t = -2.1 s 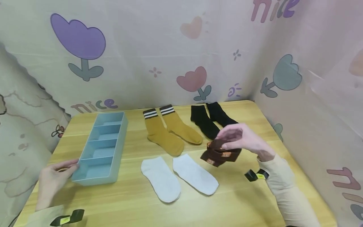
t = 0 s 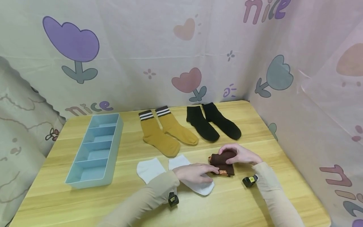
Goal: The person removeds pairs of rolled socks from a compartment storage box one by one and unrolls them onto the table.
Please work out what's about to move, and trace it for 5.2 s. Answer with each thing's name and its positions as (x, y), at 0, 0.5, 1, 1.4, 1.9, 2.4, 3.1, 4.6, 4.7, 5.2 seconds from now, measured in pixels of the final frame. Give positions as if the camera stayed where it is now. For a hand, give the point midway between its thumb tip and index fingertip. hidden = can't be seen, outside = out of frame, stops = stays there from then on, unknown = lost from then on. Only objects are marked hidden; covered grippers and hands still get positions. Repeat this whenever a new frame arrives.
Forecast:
left hand: (213, 178) (216, 179) (216, 179) (216, 180) (216, 181) (216, 182) (216, 182) (218, 184) (218, 185) (218, 187)
right hand: (220, 160) (222, 160) (222, 156) (222, 158) (224, 159) (224, 158) (223, 151) (222, 149) (222, 149) (221, 153)

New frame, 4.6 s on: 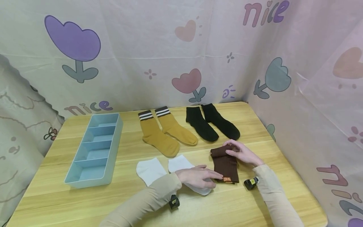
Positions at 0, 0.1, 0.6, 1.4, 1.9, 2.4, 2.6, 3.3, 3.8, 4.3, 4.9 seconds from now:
right hand: (222, 150) (222, 149) (220, 153) (221, 151) (221, 147) (219, 151) (219, 152) (227, 146) (225, 148) (227, 143) (224, 143)

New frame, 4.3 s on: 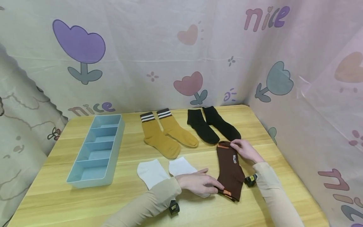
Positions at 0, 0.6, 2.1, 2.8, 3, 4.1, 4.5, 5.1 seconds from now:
brown sock with orange trim: (231, 171) (230, 170) (230, 170) (231, 172) (234, 172) (238, 176) (234, 171) (227, 169)
right hand: (228, 146) (225, 146) (227, 146) (236, 152) (241, 156) (256, 167) (254, 168) (244, 167)

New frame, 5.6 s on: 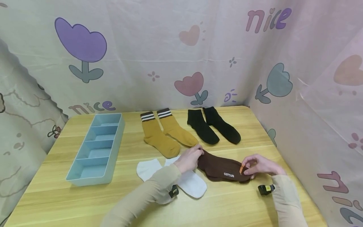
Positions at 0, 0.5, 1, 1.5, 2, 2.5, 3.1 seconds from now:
brown sock with orange trim: (221, 167) (218, 168) (218, 168) (220, 166) (230, 160) (238, 161) (239, 162)
left hand: (197, 158) (196, 150) (195, 152) (198, 146) (206, 139) (216, 141) (215, 143)
right hand: (242, 174) (242, 183) (243, 184) (247, 183) (256, 176) (263, 173) (263, 167)

